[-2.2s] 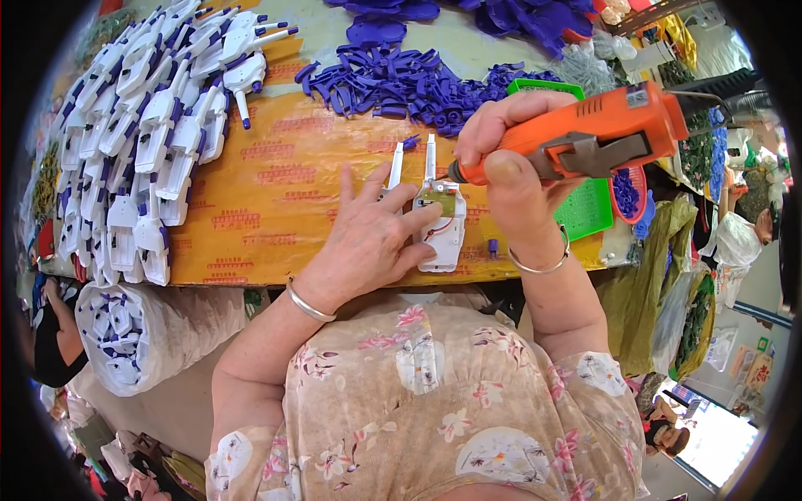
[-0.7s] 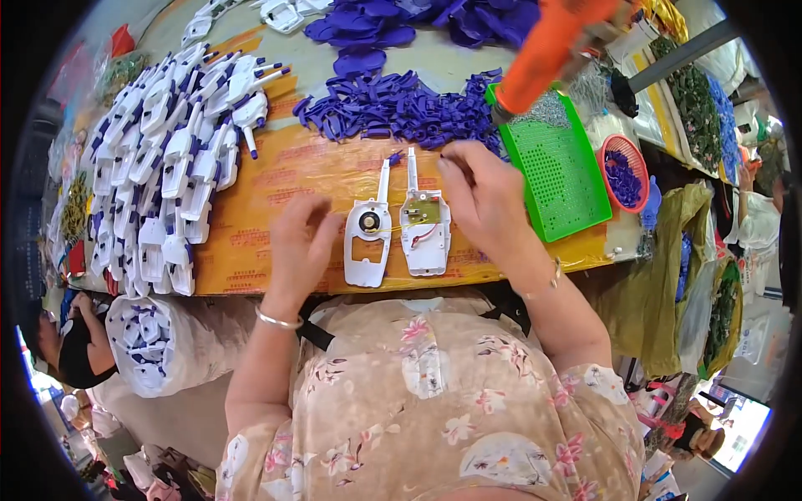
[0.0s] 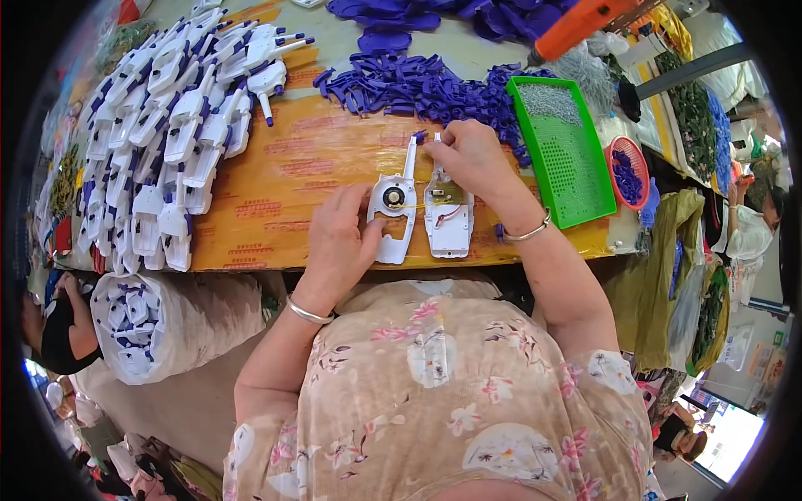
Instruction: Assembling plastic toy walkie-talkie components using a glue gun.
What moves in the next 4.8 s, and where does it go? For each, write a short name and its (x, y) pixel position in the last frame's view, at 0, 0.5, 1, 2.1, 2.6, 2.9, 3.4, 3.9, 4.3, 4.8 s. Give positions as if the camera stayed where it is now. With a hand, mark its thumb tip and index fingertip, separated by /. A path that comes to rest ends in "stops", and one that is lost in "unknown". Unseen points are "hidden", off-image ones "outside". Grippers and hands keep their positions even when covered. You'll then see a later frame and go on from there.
white walkie-talkie back shell: (449, 218) (441, 223) (436, 226) (449, 216) (466, 223) (450, 217) (447, 218) (431, 209) (426, 200) (426, 200)
white front shell with speaker: (391, 215) (387, 216) (391, 216) (490, 188) (509, 172) (465, 195) stops
small green circuit board: (446, 193) (446, 193) (446, 193) (445, 192) (467, 195) (453, 191) (453, 194) (459, 171) (469, 180) (472, 182)
left hand: (377, 221)/(372, 192) (365, 216)/(364, 196) (367, 218)/(368, 197) (417, 201)/(406, 178) (464, 208)/(469, 187) (440, 207)/(454, 180) (438, 206)/(445, 181) (422, 198)/(427, 187) (384, 185)/(374, 172) (130, 278)/(126, 269)
right hand: (432, 146)/(448, 151) (430, 148)/(438, 157) (444, 150)/(446, 146) (478, 204)/(489, 159) (487, 207)/(492, 186) (484, 198)/(489, 184) (479, 203)/(480, 198) (490, 171)/(493, 171) (482, 182)/(487, 184) (488, 183)/(493, 183)

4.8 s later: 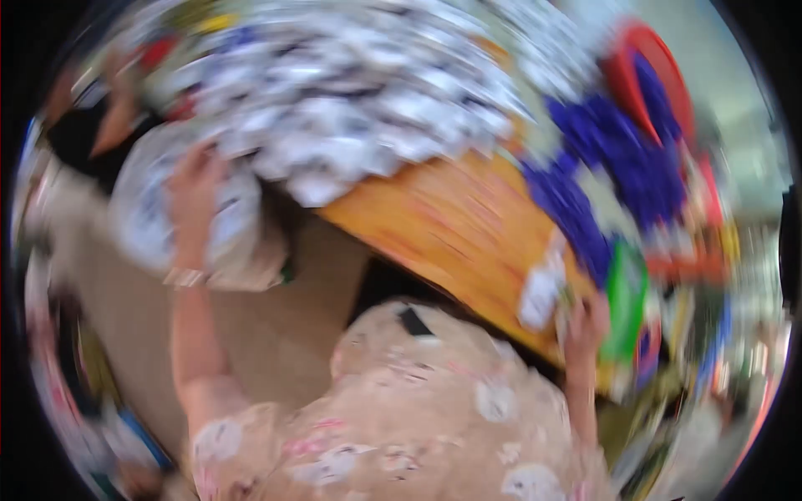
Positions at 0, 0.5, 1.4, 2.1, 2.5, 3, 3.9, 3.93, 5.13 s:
white walkie-talkie back shell: (540, 294) (540, 294) (540, 294) (540, 294) (540, 294) (540, 294) (537, 278) (536, 279) (516, 264)
small green circuit board: (560, 290) (567, 293) (565, 294) (564, 280) (563, 272) (575, 264) (570, 274) (569, 274) (540, 300)
left hand: (220, 161)/(218, 149) (397, 254)/(399, 235) (448, 284)/(453, 270) (438, 297)/(439, 284) (220, 168)/(216, 160) (277, 216)/(272, 203) (543, 273)/(531, 245) (542, 272)/(531, 245) (510, 257)/(514, 242)
right hand: (576, 298)/(578, 299) (578, 303)/(585, 307) (578, 307)/(584, 311) (595, 270)/(597, 266) (578, 271)/(578, 271) (588, 270)/(587, 268) (590, 280)/(596, 280) (589, 281)/(594, 281) (563, 294)/(564, 288)

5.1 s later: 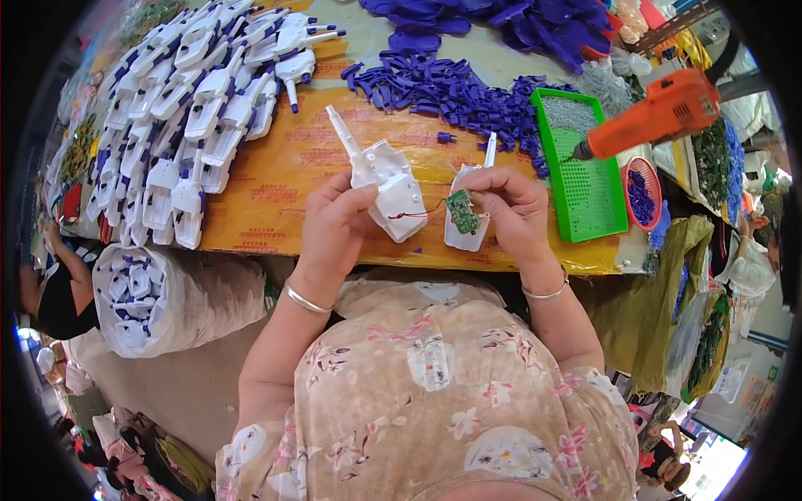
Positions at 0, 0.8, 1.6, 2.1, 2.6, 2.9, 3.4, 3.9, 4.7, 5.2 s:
white walkie-talkie back shell: (390, 190) (385, 187) (381, 176) (375, 183) (363, 176) (363, 176) (363, 170) (372, 140) (374, 171) (379, 170)
white front shell with speaker: (466, 215) (466, 215) (466, 204) (450, 208) (455, 217) (457, 218) (453, 210) (390, 168) (395, 222) (385, 196)
small green circuit board: (462, 212) (439, 236) (427, 225) (427, 225) hidden hidden hidden hidden hidden hidden
left hand: (373, 188)/(379, 168) (374, 180)/(380, 169) (370, 167)/(374, 156) (374, 181)/(355, 150) (437, 243)/(447, 194) (435, 242)/(448, 196) (430, 230)/(439, 192) (376, 151)/(392, 146) (373, 237)/(368, 230) (377, 210)/(356, 196)
right hand: (478, 195)/(471, 188) (468, 210)/(468, 198) (489, 204)/(500, 185) (474, 205)/(464, 166) (479, 212)/(475, 196) (489, 205)/(490, 193) (525, 201)/(531, 184) (496, 204)/(499, 200) (459, 211)/(459, 205) (460, 209)/(459, 207)

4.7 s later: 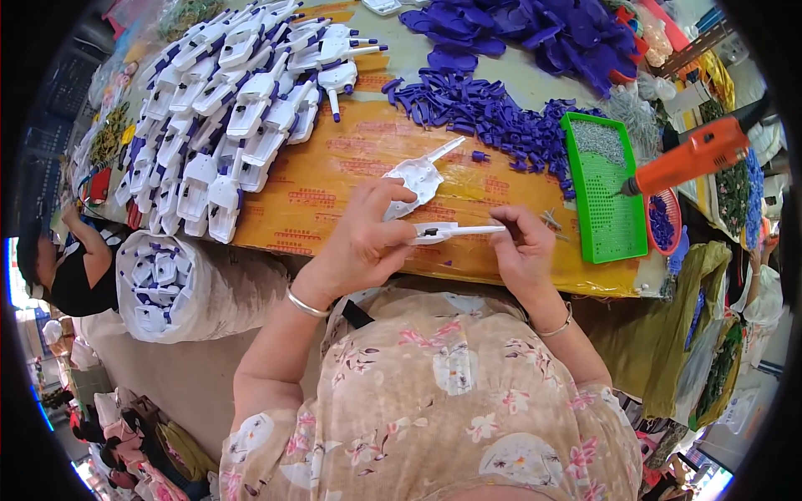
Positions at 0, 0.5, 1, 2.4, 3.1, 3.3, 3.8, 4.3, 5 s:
white walkie-talkie back shell: (411, 183) (415, 182) (218, 180) hidden hidden hidden hidden hidden hidden
white front shell with speaker: (429, 233) (420, 207) (188, 161) hidden hidden hidden hidden hidden hidden
white and purple toy walkie-talkie: hidden hidden hidden hidden (127, 128) (129, 114) (275, 63) (328, 113) (327, 124)
white and purple toy walkie-talkie: hidden hidden (124, 187) (124, 187) (124, 187) (124, 187) (124, 187) (124, 187) (139, 179)
left hand: (407, 245)/(403, 238) (411, 220)/(392, 206) (194, 186)/(187, 170) (133, 158)/(131, 149) (105, 157)/(101, 156) (102, 153)/(98, 153) (190, 108)/(182, 113) (258, 167)/(253, 166) (124, 192)/(123, 191)
right hand: (489, 227)/(490, 221) (490, 224)/(490, 222) (510, 216)/(507, 215) (530, 225)/(532, 227) (526, 227)/(528, 228) (520, 227)/(521, 228) (509, 231)/(509, 227) (502, 218)/(506, 212) (494, 217)/(502, 192)

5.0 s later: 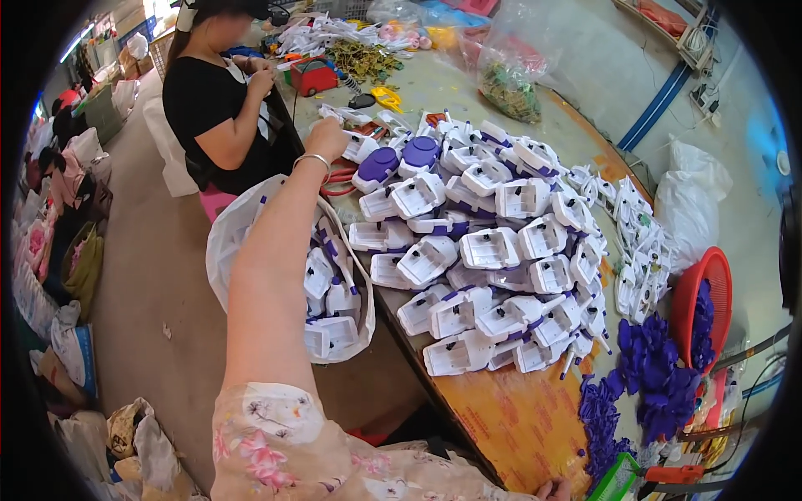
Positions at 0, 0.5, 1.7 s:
white and purple toy walkie-talkie: (357, 147) (348, 123) (600, 267)
left hand: (336, 134)/(333, 129) (325, 121)/(326, 112) (592, 270)/(598, 254)
right hand: (546, 478)/(562, 468) (546, 483)/(548, 485) (534, 479)/(539, 479)

